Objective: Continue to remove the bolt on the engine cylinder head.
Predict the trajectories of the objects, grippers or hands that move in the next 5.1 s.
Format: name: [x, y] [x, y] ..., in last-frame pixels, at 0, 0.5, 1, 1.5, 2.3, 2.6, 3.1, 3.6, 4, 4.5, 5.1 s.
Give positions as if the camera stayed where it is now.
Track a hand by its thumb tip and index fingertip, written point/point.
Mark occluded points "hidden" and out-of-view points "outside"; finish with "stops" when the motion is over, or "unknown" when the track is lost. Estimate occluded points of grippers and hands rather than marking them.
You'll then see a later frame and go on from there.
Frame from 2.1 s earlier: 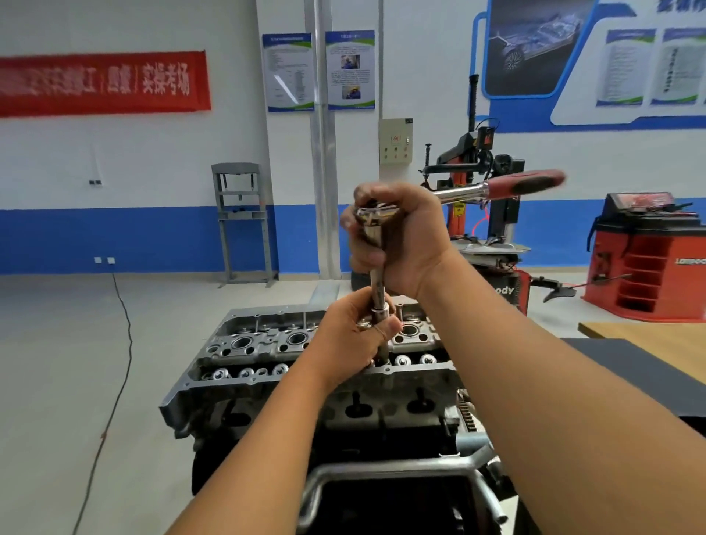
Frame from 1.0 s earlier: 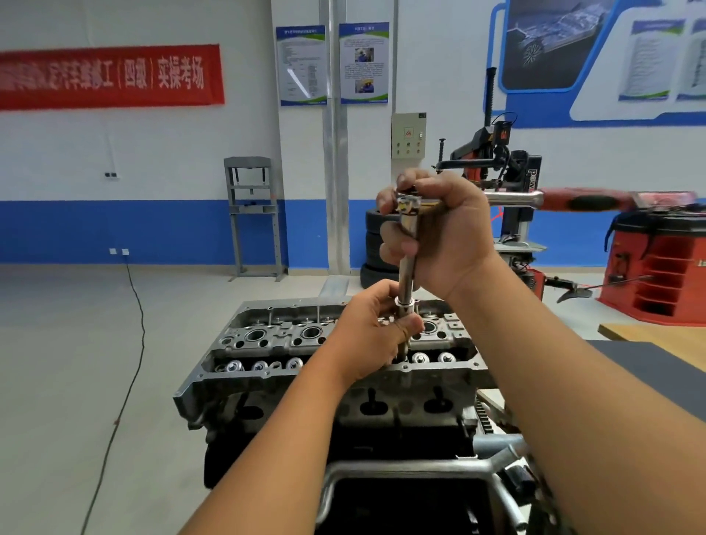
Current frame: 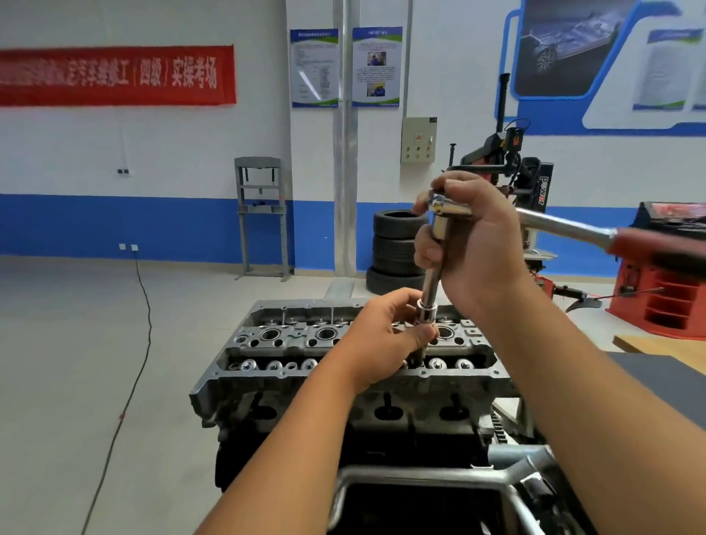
red-handled ratchet wrench with extension and socket: [541, 222] [537, 238] [518, 247] [547, 239] [534, 201] [543, 213] [538, 203] [532, 206] [552, 216] [542, 206] [516, 209]
left hand: [431, 324]/[436, 308] [436, 327]/[437, 321] [431, 323]/[440, 318] [429, 320]/[438, 310] [444, 319]/[438, 307] [442, 324]/[437, 306] [437, 303]/[446, 296] [432, 304]/[443, 301] [431, 311]/[442, 295] [431, 308]/[442, 301] [430, 294]/[436, 299]
right hand: [437, 197]/[437, 197] [424, 202]/[424, 202] [410, 203]/[413, 201] [431, 195]/[425, 195] [442, 190]/[430, 189] [428, 194]/[417, 194] [441, 191]/[427, 190] [441, 184]/[422, 187] [436, 178]/[438, 190] [430, 182]/[424, 187] [401, 181]/[397, 194]

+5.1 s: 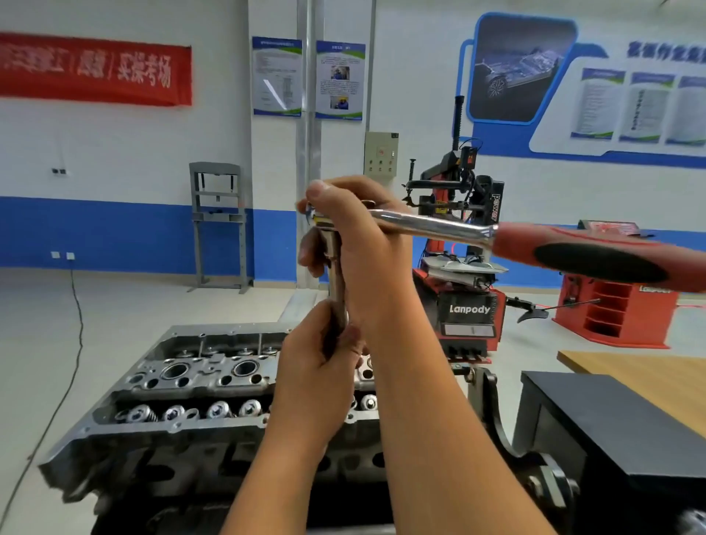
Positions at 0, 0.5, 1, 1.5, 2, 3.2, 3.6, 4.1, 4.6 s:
red-handled ratchet wrench with extension and socket: [447, 229] [478, 251] [462, 256] [449, 264] [431, 269] [476, 245] [450, 258] [486, 242] [454, 259]
left hand: [357, 324]/[365, 330] [369, 327]/[387, 309] [371, 328]/[388, 309] [360, 340]/[380, 314] [366, 341]/[377, 319] [350, 349]/[370, 332] [352, 352]/[370, 340] [358, 349]/[370, 342] [363, 344]/[371, 343]
right hand: [312, 192]/[309, 208] [364, 190]/[355, 207] [359, 193]/[353, 207] [346, 193]/[342, 208] [332, 191]/[341, 207] [324, 207]/[325, 188] [307, 212]/[310, 182] [339, 215]/[327, 188] [324, 207]/[320, 202]

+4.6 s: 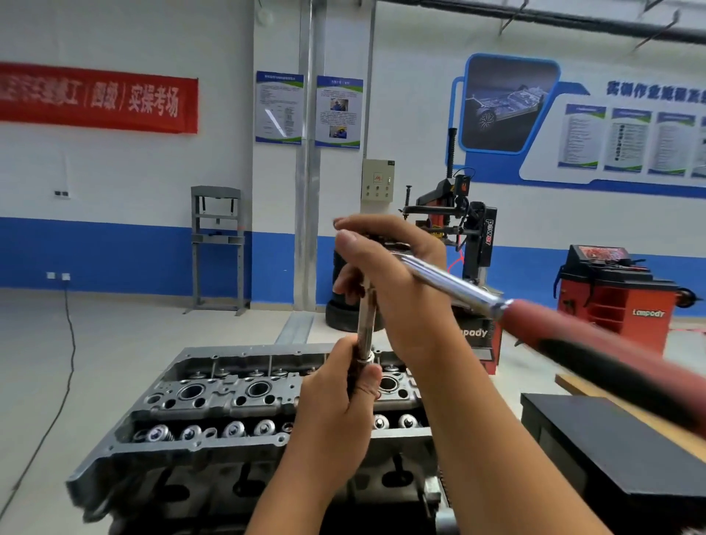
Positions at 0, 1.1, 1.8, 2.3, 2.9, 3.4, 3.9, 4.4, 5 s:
red-handled ratchet wrench with extension and socket: [458, 287] [469, 297] [483, 268] [428, 284] [441, 288] [455, 286] [486, 276] [472, 256] [476, 264]
left hand: [373, 364]/[382, 363] [370, 365]/[383, 348] [364, 365]/[381, 358] [364, 369]/[379, 354] [364, 370]/[386, 352] [365, 375]/[390, 348] [370, 373]/[387, 344] stops
right hand: [344, 241]/[340, 235] [371, 229]/[371, 236] [374, 222]/[346, 228] [332, 235]/[349, 243] [355, 233]/[347, 244] [355, 225]/[368, 235] [361, 238]/[372, 238] [382, 235]/[368, 234] [367, 236]/[370, 229]

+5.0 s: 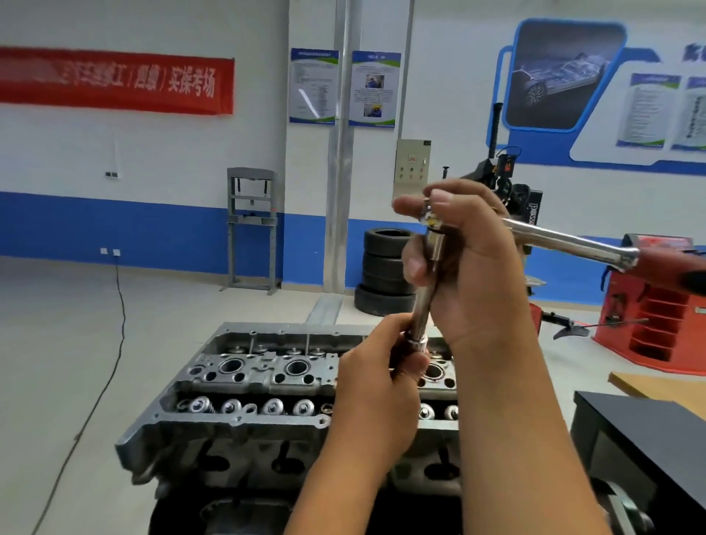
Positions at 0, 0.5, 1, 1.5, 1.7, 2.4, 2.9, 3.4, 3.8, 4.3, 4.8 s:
red-handled ratchet wrench with extension and socket: [557, 242] [565, 237] [540, 224] [535, 267] [565, 231] [567, 252] [547, 230] [550, 233] [567, 251] [544, 229] [566, 238]
left hand: [414, 355]/[434, 332] [419, 356]/[430, 347] [408, 357]/[418, 346] [411, 361]/[427, 351] [413, 356]/[433, 351] [414, 360]/[435, 343] [417, 356]/[428, 343] [414, 350]/[426, 352] [415, 349]/[426, 345] [406, 357]/[427, 345] [411, 355]/[433, 345]
right hand: [426, 206]/[431, 198] [433, 216]/[425, 204] [384, 229]/[382, 214] [397, 209]/[394, 209] [434, 216]/[414, 204] [429, 203]/[423, 205] [451, 189]/[429, 201] [433, 190]/[405, 199] [506, 186]/[465, 185] [435, 175]/[425, 185] [453, 171]/[431, 194]

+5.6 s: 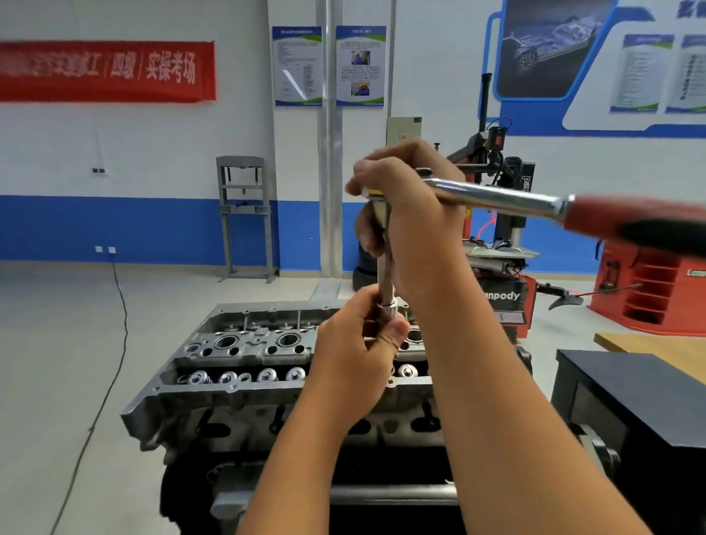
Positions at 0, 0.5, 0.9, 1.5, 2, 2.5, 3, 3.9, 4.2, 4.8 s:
red-handled ratchet wrench with extension and socket: [502, 200] [481, 209] [489, 215] [481, 216] [496, 216] [522, 210] [521, 190] [525, 202] [506, 185] [523, 193]
left hand: [397, 321]/[405, 302] [396, 324]/[402, 313] [397, 326]/[404, 314] [396, 320]/[402, 309] [399, 330]/[395, 323] [393, 320]/[405, 309] [395, 310]/[405, 297] [402, 309]/[413, 303] [391, 313]/[405, 311] [398, 320]/[407, 299]
right hand: [364, 174]/[370, 182] [361, 173]/[365, 183] [379, 160]/[386, 177] [392, 151]/[386, 174] [397, 153]/[387, 172] [410, 150]/[398, 169] [477, 136]/[397, 155] [403, 159]/[421, 161] [420, 141]/[387, 164] [401, 164]/[402, 167]

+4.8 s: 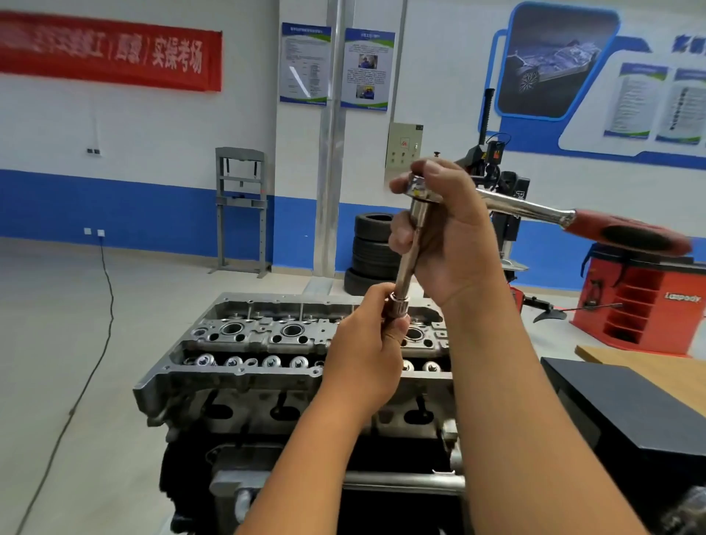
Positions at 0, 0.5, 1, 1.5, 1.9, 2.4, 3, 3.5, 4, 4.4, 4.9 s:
red-handled ratchet wrench with extension and socket: [524, 208] [522, 215] [520, 212] [461, 218] [506, 222] [500, 191] [484, 190] [494, 194] [472, 179] [494, 195] [511, 209]
left hand: [400, 317]/[410, 298] [400, 318]/[408, 306] [402, 315]/[405, 317] [388, 321]/[404, 319] [392, 321]/[399, 327] [385, 319]/[394, 318] [397, 308]/[406, 311] [400, 302]/[416, 294] [389, 307]/[407, 305] [392, 305]/[406, 300] [403, 306]/[410, 303]
right hand: [417, 173]/[417, 176] [384, 190]/[391, 182] [393, 190]/[394, 177] [400, 214]/[398, 211] [428, 159]/[399, 170] [413, 171]/[405, 185] [437, 165]/[406, 180] [441, 167]/[409, 189] [411, 166]/[381, 185] [403, 172]/[394, 185] [386, 182]/[401, 184]

